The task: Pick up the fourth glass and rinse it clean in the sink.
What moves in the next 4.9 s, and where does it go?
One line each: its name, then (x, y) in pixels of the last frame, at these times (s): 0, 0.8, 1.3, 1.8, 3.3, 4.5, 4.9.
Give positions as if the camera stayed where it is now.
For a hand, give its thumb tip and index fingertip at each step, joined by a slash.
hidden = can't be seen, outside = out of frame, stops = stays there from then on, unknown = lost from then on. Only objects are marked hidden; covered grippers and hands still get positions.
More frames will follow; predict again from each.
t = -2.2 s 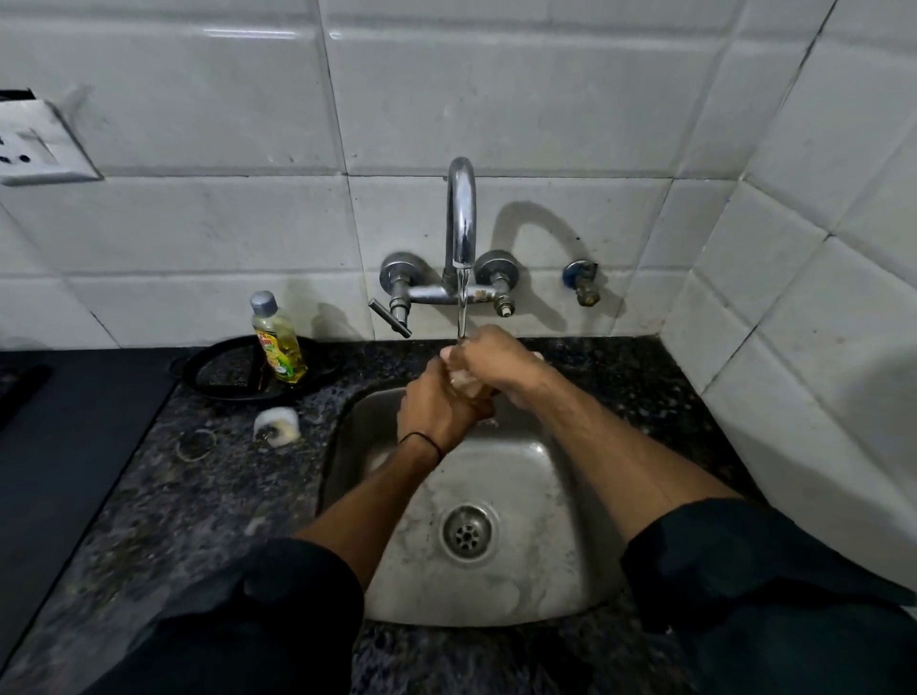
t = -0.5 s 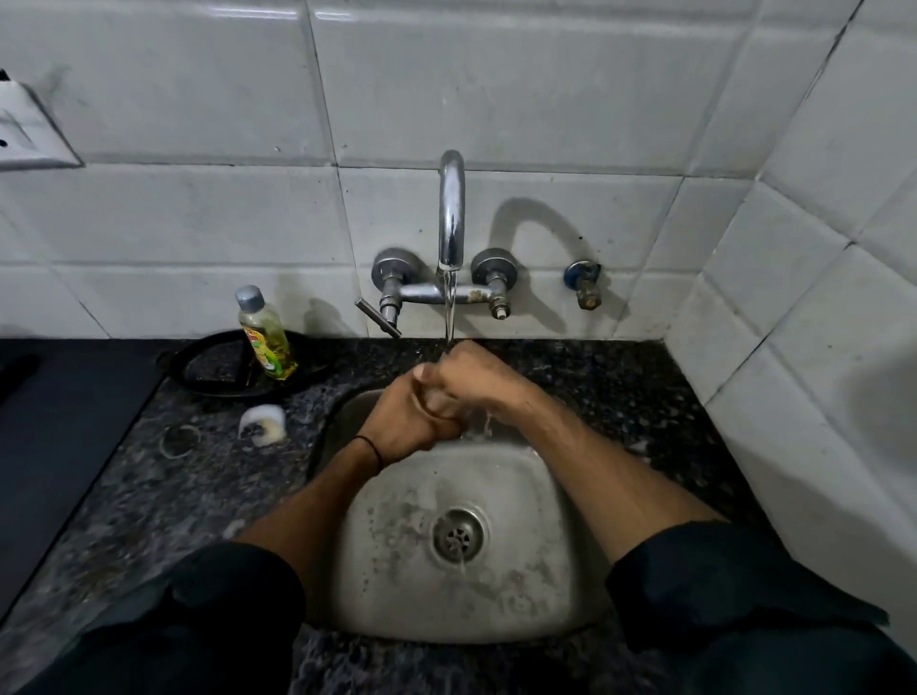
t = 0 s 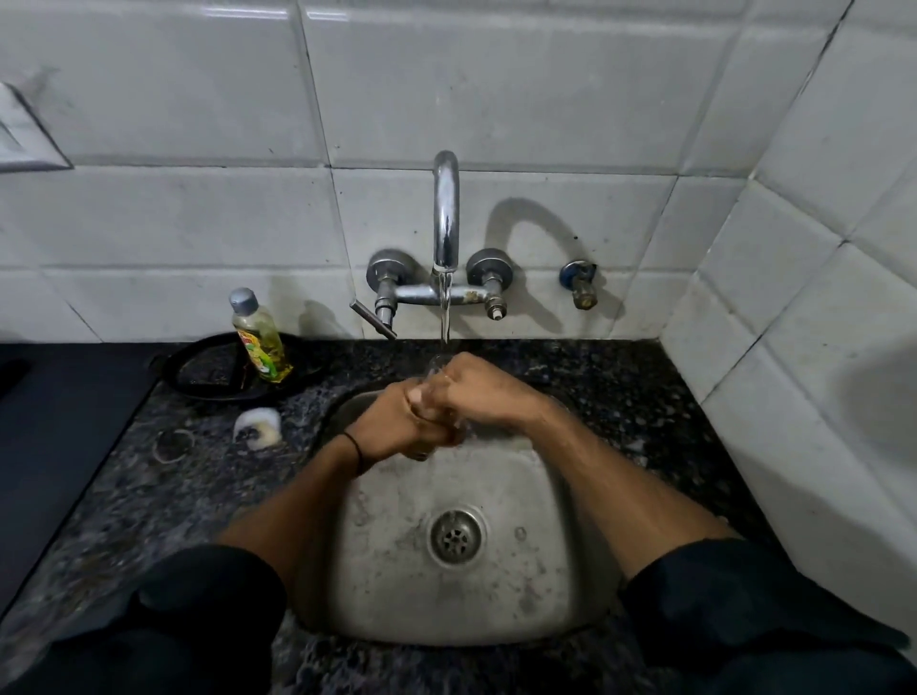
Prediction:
left hand: (457, 443)/(450, 417) (413, 375)/(416, 379) (444, 349)/(459, 361) (459, 365)/(466, 396) (404, 355)/(454, 395) (421, 359)/(468, 390) (439, 362)/(468, 399)
right hand: (419, 391)/(439, 410) (450, 363)/(432, 380) (458, 372)/(439, 383) (418, 318)/(425, 348) (436, 326)/(438, 367) (442, 318)/(438, 352) (442, 324)/(439, 360)

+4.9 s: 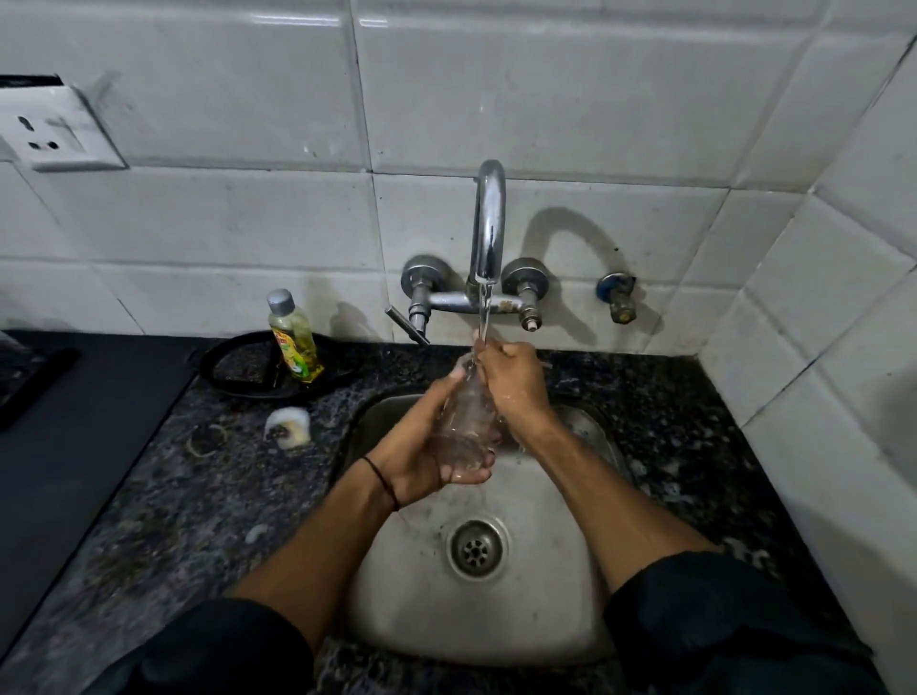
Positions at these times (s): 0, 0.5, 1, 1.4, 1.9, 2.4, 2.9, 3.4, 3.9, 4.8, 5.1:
clear drinking glass: (467, 420) (451, 430) (463, 400) (463, 413) (464, 407) (464, 404) (484, 408) (489, 419) (497, 427) (474, 487) (483, 442)
left hand: (474, 374)/(502, 412) (486, 444)/(480, 421) (482, 436)/(469, 409) (433, 418)/(437, 399) (421, 309)/(411, 335) (435, 348)/(424, 365) (489, 408)/(474, 372) (525, 411)/(496, 377) (533, 428)/(508, 384) (474, 514)/(482, 445) (485, 479)/(485, 400)
right hand: (477, 334)/(473, 371) (439, 395)/(443, 414) (450, 405)/(448, 414) (459, 421)/(445, 416) (459, 416)/(454, 416) (462, 414)/(446, 413) (513, 392)/(491, 391) (510, 420)/(479, 438) (460, 465)/(494, 418) (454, 536)/(469, 485) (458, 495)/(474, 447)

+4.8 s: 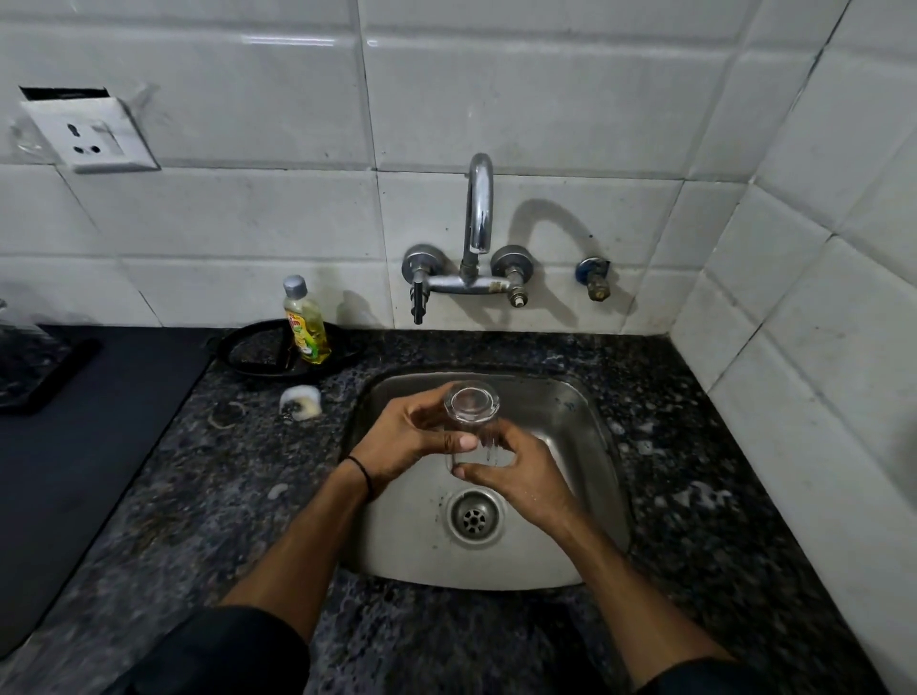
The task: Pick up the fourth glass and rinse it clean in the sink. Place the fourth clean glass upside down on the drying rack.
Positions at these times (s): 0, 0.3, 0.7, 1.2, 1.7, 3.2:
clear drinking glass: (473, 427) (479, 384) (476, 420) (474, 441) (449, 442) outside
left hand: (474, 445)/(478, 391) (483, 409)/(480, 348) (480, 442)/(480, 383) (480, 461)/(479, 405) (461, 454)/(456, 406) outside
right hand: (456, 470)/(468, 430) (460, 430)/(472, 392) (455, 457)/(465, 421) (460, 484)/(466, 444) (429, 494)/(442, 433) outside

